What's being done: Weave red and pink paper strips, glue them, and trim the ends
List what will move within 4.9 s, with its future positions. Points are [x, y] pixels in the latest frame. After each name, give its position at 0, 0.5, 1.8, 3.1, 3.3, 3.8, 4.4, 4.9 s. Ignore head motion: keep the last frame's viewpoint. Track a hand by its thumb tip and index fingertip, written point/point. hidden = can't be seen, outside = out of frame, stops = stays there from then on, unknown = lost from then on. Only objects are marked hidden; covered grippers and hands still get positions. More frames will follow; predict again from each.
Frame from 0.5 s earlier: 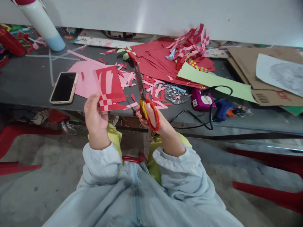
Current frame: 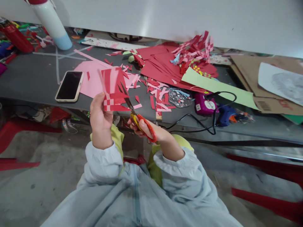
red and pink woven paper piece: [110, 101] [121, 105] [125, 107] [127, 106] stops
left hand: [102, 93]/[104, 99] [117, 94]/[117, 99] [120, 98]/[118, 102] [121, 99]/[120, 103] stops

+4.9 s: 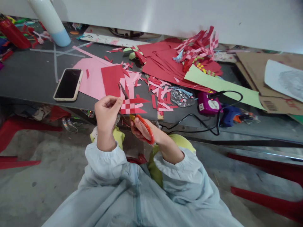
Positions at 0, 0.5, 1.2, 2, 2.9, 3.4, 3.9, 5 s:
red and pink woven paper piece: [128, 106] [128, 106] [125, 101] [137, 115] [138, 112] [140, 107] [138, 106] [114, 100]
scissors with red and yellow handles: [132, 113] [132, 113] [138, 111] [170, 91] [171, 92] [178, 91] [178, 92] [136, 111]
left hand: [122, 98]/[121, 102] [123, 97]/[121, 102] [121, 93]/[119, 98] [138, 106]/[134, 108] [141, 103]/[135, 105] [146, 108]/[140, 107] [147, 104]/[137, 109] [119, 91]/[115, 99]
right hand: [133, 117]/[134, 129] [133, 119]/[138, 137] [137, 111]/[137, 123] [152, 101]/[158, 104] [149, 102]/[159, 102] [154, 98]/[164, 101] [155, 97]/[164, 100] [142, 124]/[133, 127]

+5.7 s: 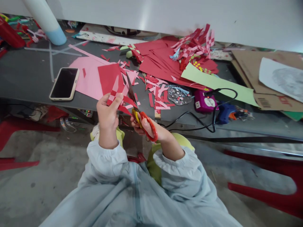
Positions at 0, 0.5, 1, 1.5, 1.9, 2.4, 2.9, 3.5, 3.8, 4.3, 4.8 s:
red and pink woven paper piece: [116, 100] [116, 100] [115, 99] [117, 99] [119, 101] [123, 102] stops
left hand: [124, 93]/[120, 98] [124, 93]/[120, 98] [123, 92]/[120, 98] [125, 93]/[120, 101] [124, 94]/[119, 98] [128, 95]/[123, 101] [126, 97]/[122, 101] stops
right hand: [139, 120]/[131, 123] [138, 120]/[132, 123] [138, 119]/[133, 124] [137, 115]/[133, 123] [134, 117]/[133, 124] [133, 115]/[134, 123] [134, 115]/[136, 123] [134, 115]/[138, 123] [134, 116]/[139, 124] [133, 115]/[139, 127] [136, 112]/[139, 126]

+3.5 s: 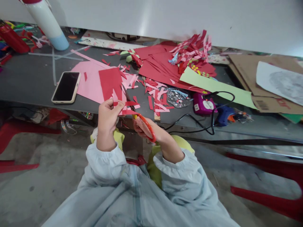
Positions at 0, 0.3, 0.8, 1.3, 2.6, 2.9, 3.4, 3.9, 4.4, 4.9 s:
red and pink woven paper piece: [122, 107] [121, 107] [122, 106] [122, 106] [134, 103] [134, 103] [133, 103] [132, 103] [127, 99] [129, 103]
scissors with red and yellow handles: [134, 112] [134, 112] [134, 112] [138, 109] [170, 91] [170, 91] [169, 91] [170, 91] [178, 92] [152, 92]
left hand: [126, 102]/[122, 105] [125, 103]/[123, 106] [125, 103]/[123, 106] [127, 101]/[124, 105] [128, 100]/[125, 99] [121, 94]/[124, 101] [130, 100]/[126, 103] [130, 101]/[126, 102] [122, 99]/[119, 97] [145, 111]/[140, 111]
right hand: [135, 117]/[138, 126] [134, 119]/[139, 126] [133, 118]/[139, 129] [136, 114]/[139, 128] [146, 102]/[158, 104] [146, 102]/[158, 103] [146, 102]/[157, 104] [147, 102]/[158, 103] [155, 101]/[163, 104] [146, 106]/[148, 103]

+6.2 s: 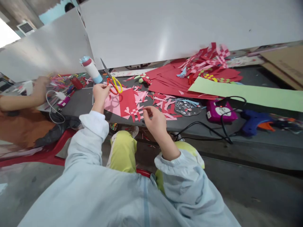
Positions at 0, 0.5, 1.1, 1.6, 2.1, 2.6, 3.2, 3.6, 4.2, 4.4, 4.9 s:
red and pink woven paper piece: [134, 113] [134, 113] [134, 113] [134, 113] [134, 113] [137, 110] [131, 107] [117, 157] [122, 184] [121, 188] [124, 208]
scissors with red and yellow handles: [111, 79] [109, 86] [113, 86] [115, 87] stops
left hand: [110, 88]/[110, 90] [109, 81]/[108, 84] [113, 88]/[110, 87] [133, 91]/[132, 96] [128, 103]/[128, 103] [138, 115]/[136, 108] [132, 109]/[129, 103] [126, 147]/[123, 139] [131, 177]/[133, 168] [135, 181]/[134, 175] [140, 198]/[138, 185]
right hand: [145, 111]/[143, 110] [143, 111]/[140, 109] [150, 102]/[138, 105] [157, 102]/[142, 104] [163, 98]/[157, 103] [158, 100]/[156, 105] [152, 105]/[153, 109] [138, 141]/[136, 137] [134, 172]/[136, 170] [133, 178]/[135, 175] [138, 192]/[141, 189]

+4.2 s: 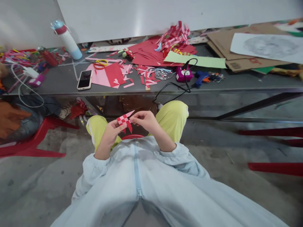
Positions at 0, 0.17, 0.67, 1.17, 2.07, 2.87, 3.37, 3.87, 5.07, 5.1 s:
red and pink woven paper piece: [124, 120] [123, 124] [128, 132] [126, 132] [125, 127] [128, 138] [129, 134] [130, 137] stops
left hand: [128, 124]/[127, 121] [131, 126]/[129, 126] [136, 134]/[133, 130] [132, 131]/[129, 133] [131, 127]/[128, 130] [128, 132]/[129, 124] [128, 129]/[129, 133] [131, 135]/[131, 138] stops
right hand: [129, 120]/[130, 120] [129, 124]/[130, 124] [135, 129]/[136, 130] [147, 126]/[147, 128] [132, 121]/[137, 126] [133, 131]/[135, 134] [135, 128]/[137, 132] [134, 132]/[137, 134] [136, 130]/[137, 132] [137, 129]/[138, 131]

